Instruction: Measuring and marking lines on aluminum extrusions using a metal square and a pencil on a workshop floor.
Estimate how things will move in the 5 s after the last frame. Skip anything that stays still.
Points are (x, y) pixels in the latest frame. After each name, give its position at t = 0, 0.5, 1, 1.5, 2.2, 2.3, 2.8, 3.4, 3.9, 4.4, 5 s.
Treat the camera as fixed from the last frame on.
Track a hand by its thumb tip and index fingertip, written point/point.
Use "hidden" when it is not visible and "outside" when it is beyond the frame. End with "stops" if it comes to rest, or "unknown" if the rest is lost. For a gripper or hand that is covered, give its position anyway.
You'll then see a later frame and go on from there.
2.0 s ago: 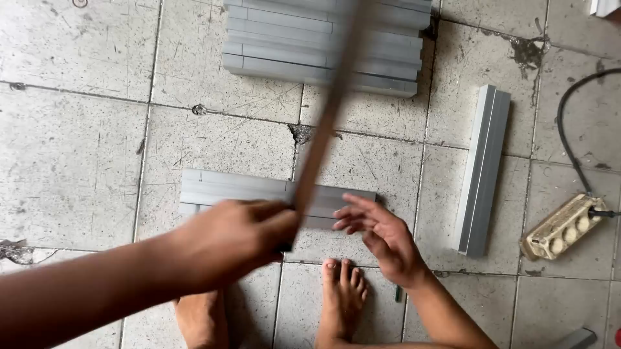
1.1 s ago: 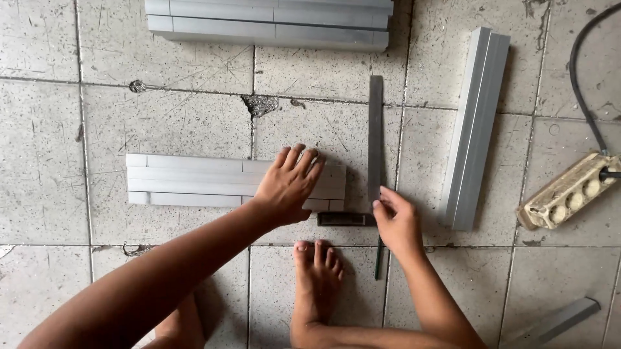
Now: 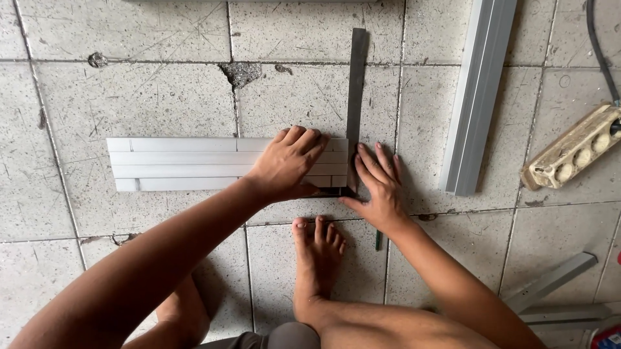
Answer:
metal try square: (354, 126) (354, 127) (353, 122) (349, 121) (347, 118) (347, 118) (346, 119) (345, 119) (344, 123) stops
bundle of four aluminum extrusions: (230, 164) (231, 165) (231, 166) (226, 169) (226, 171) (226, 172) (225, 175) (221, 177) (218, 181) (214, 186) (218, 183)
left hand: (317, 190)/(324, 141) (316, 190)/(339, 157) (318, 189)/(340, 161) (315, 189)/(338, 163) (315, 193)/(335, 161) (314, 191)/(336, 165) (312, 190)/(336, 169) (310, 189)/(337, 138) (316, 189)/(335, 157) (318, 188)/(330, 165) (315, 187)/(333, 147)
right hand: (337, 197)/(354, 158) (343, 200)/(355, 154) (343, 198)/(347, 142) (341, 199)/(345, 149) (339, 199)/(345, 153) (339, 199)/(345, 153) (337, 200)/(344, 154) (337, 199)/(343, 155) (337, 199)/(342, 159) (337, 198)/(342, 160) (335, 198)/(347, 169)

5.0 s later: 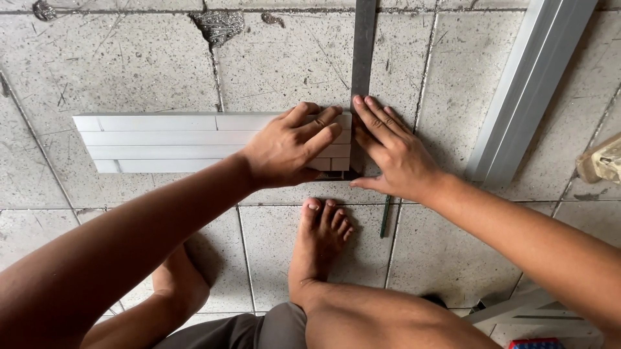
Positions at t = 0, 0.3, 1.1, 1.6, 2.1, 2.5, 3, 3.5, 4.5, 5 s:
metal try square: (361, 84) (364, 84) (363, 88) (344, 81) (333, 100) (342, 97) (357, 105) (379, 118) (375, 121) (367, 116)
left hand: (320, 167)/(344, 124) (318, 170)/(350, 147) (319, 170)/(334, 155) (315, 172)/(332, 138) (293, 181)/(320, 150) (299, 181)/(319, 154) (313, 182)/(342, 145) (220, 66)/outside (226, 190)/(268, 139) (257, 176)/(307, 157)
right hand: (343, 183)/(363, 144) (344, 182)/(361, 136) (344, 189)/(359, 131) (333, 187)/(337, 131) (320, 199)/(321, 140) (325, 200)/(330, 139) (351, 196)/(352, 147) (372, 183)/(396, 157) (377, 184)/(391, 161) (356, 185)/(372, 156)

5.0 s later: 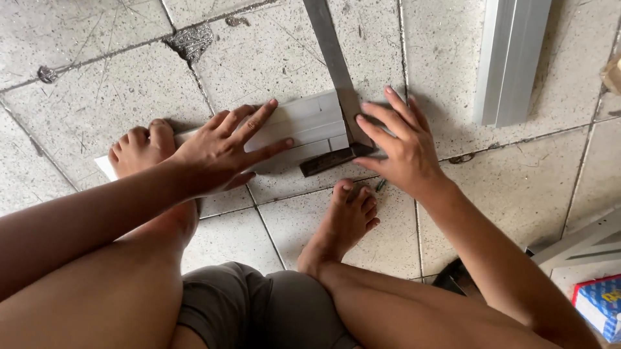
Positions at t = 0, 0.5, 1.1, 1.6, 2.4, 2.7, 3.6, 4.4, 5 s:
metal try square: (342, 82) (342, 86) (343, 84) (343, 77) (350, 54) (398, 38) (333, 116) (299, 90) (290, 91)
left hand: (249, 171)/(288, 142) (248, 170)/(291, 145) (250, 166)/(295, 144) (254, 162)/(297, 145) (247, 175)/(287, 128) (247, 162)/(279, 113) (293, 160)/(309, 97) (294, 179)/(306, 91) (291, 182)/(304, 87)
right hand: (349, 157)/(359, 122) (335, 163)/(350, 94) (334, 163)/(347, 97) (333, 162)/(348, 96) (378, 132)/(374, 85) (427, 95)/(438, 57) (344, 193)/(339, 186) (320, 174)/(315, 166) (312, 174)/(306, 168)

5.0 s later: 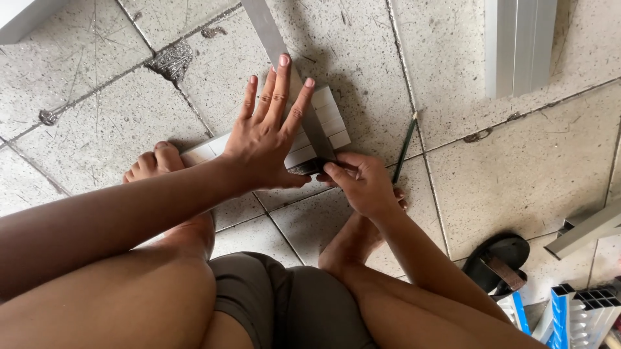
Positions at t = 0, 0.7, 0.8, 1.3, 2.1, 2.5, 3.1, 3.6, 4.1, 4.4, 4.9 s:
green pencil: (405, 147) (405, 147) (405, 147) (409, 135) (409, 139) (364, 125) (355, 120) (389, 153) (354, 125) (349, 130) (365, 161)
right hand: (328, 171)/(321, 165) (329, 170)/(323, 164) (329, 170)/(323, 163) (369, 153)/(368, 150) (398, 150)/(387, 115) (346, 120)/(342, 106) (334, 122)/(328, 107) (366, 160)/(368, 160) (336, 122)/(330, 112) (329, 126)/(327, 118) (342, 159)/(346, 150)

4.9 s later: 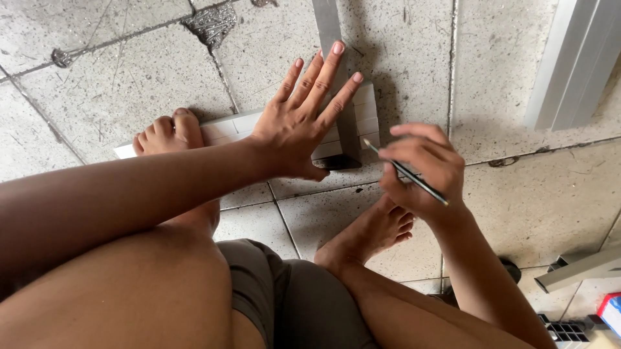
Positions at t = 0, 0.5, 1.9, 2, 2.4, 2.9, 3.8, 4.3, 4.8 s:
metal try square: (339, 78) (337, 75) (325, 81) (312, 82) (266, 92) (241, 102) (232, 112) (226, 115) (227, 116)
green pencil: (406, 172) (389, 139) (403, 182) (407, 177) (387, 157) (316, 140) (268, 150) stops
left hand: (322, 174)/(354, 75) (323, 172)/(354, 76) (313, 178)/(339, 79) (302, 176)/(329, 82) (263, 186)/(280, 90) (244, 194)/(245, 94) (259, 198)/(234, 105) (257, 205)/(230, 107) (257, 204)/(229, 108)
right hand: (380, 165)/(384, 155) (372, 129)/(367, 120) (384, 170)/(379, 162) (393, 164)/(379, 157) (373, 142)/(361, 140) (292, 141)/(286, 130) (253, 180)/(255, 136) stops

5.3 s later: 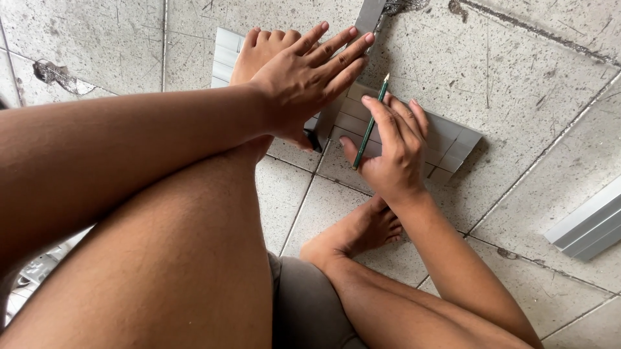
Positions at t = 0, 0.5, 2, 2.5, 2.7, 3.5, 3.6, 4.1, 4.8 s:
green pencil: (372, 120) (386, 134) (384, 155) (384, 139) (383, 136) (378, 133) stops
right hand: (341, 134)/(367, 99) (378, 119)/(371, 107) (368, 142)/(372, 138) (370, 129)/(373, 118) (369, 127)/(372, 117) (365, 126)/(365, 115) (364, 127)/(366, 115) (363, 126)/(366, 111) (361, 128)/(361, 117)

